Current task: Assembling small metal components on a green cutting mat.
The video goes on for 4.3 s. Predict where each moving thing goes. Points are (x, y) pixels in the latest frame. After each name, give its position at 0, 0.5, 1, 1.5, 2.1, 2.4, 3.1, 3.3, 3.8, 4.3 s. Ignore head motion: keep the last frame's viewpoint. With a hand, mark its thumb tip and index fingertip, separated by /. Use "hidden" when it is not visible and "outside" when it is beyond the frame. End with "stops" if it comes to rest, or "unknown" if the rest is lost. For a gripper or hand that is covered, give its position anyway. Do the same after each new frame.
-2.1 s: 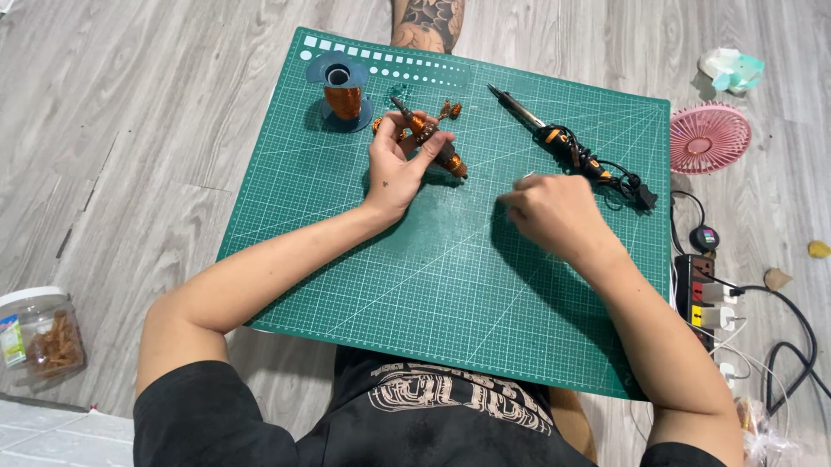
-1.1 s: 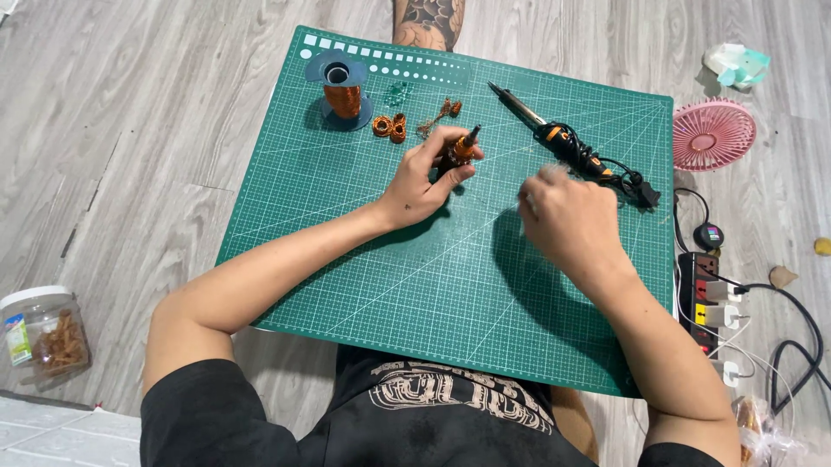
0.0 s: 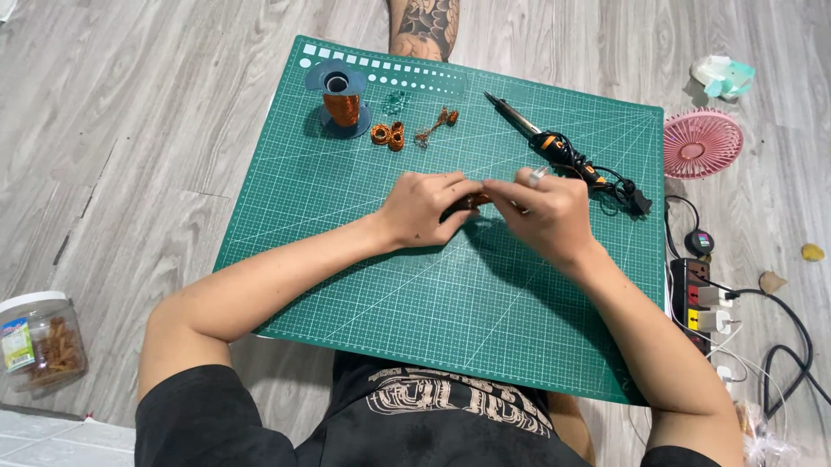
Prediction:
orange and dark brown screwdriver: (467, 202) (468, 203) (460, 194) (463, 204) (461, 193) (464, 203) (462, 197) (454, 177) (467, 208) (454, 180)
left hand: (473, 212)/(481, 189) (468, 214)/(487, 185) (465, 203)/(476, 181) (465, 214)/(492, 182) (465, 201)/(477, 181) (463, 212)/(481, 192) (472, 208)/(483, 179) (465, 190)/(466, 167) (470, 217)/(484, 195) (457, 189)/(465, 166)
right hand: (491, 189)/(488, 183) (500, 180)/(500, 169) (484, 196)/(481, 188) (496, 180)/(494, 173) (489, 190)/(493, 180) (500, 186)/(498, 180) (490, 183)/(492, 173) (481, 199)/(480, 190) (495, 181)/(495, 176) (479, 203)/(476, 206)

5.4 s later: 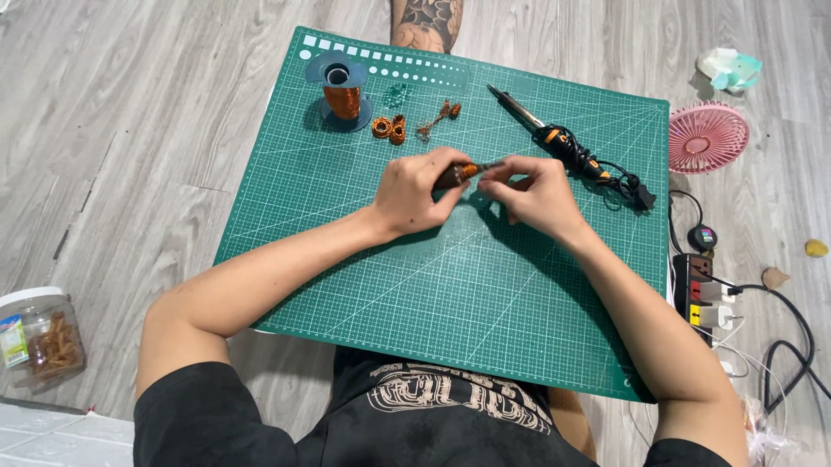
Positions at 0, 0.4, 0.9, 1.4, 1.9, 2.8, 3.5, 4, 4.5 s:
orange and dark brown screwdriver: (456, 174) (461, 197) (454, 171) (464, 201) (453, 170) (455, 208) (449, 141) (438, 133) (425, 126)
left hand: (466, 186)/(467, 164) (462, 203)/(473, 176) (460, 182)/(462, 159) (467, 213)/(486, 181) (463, 180)/(463, 156) (474, 221)/(470, 208) (458, 153)/(462, 131) (445, 133)/(441, 113) (429, 120)/(422, 107)
right hand: (485, 186)/(483, 183) (489, 189)/(489, 180) (481, 195)/(481, 185) (490, 183)/(490, 178) (477, 191)/(469, 179) (490, 187)/(482, 185) (476, 193)/(469, 197) (459, 240)/(447, 190) (485, 216)/(480, 202)

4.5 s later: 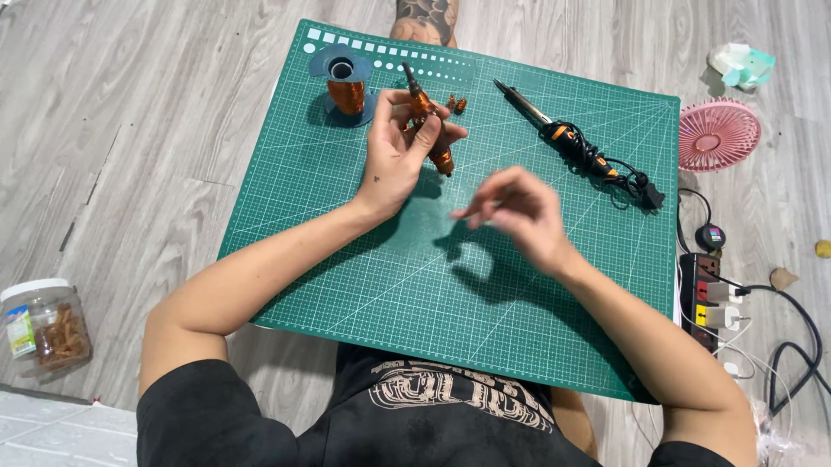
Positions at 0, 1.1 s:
orange and dark brown screwdriver: (428, 123) (403, 100)
left hand: (433, 117)/(426, 103) (408, 90)/(397, 81)
right hand: (489, 214)/(484, 200) (561, 184)/(561, 196)

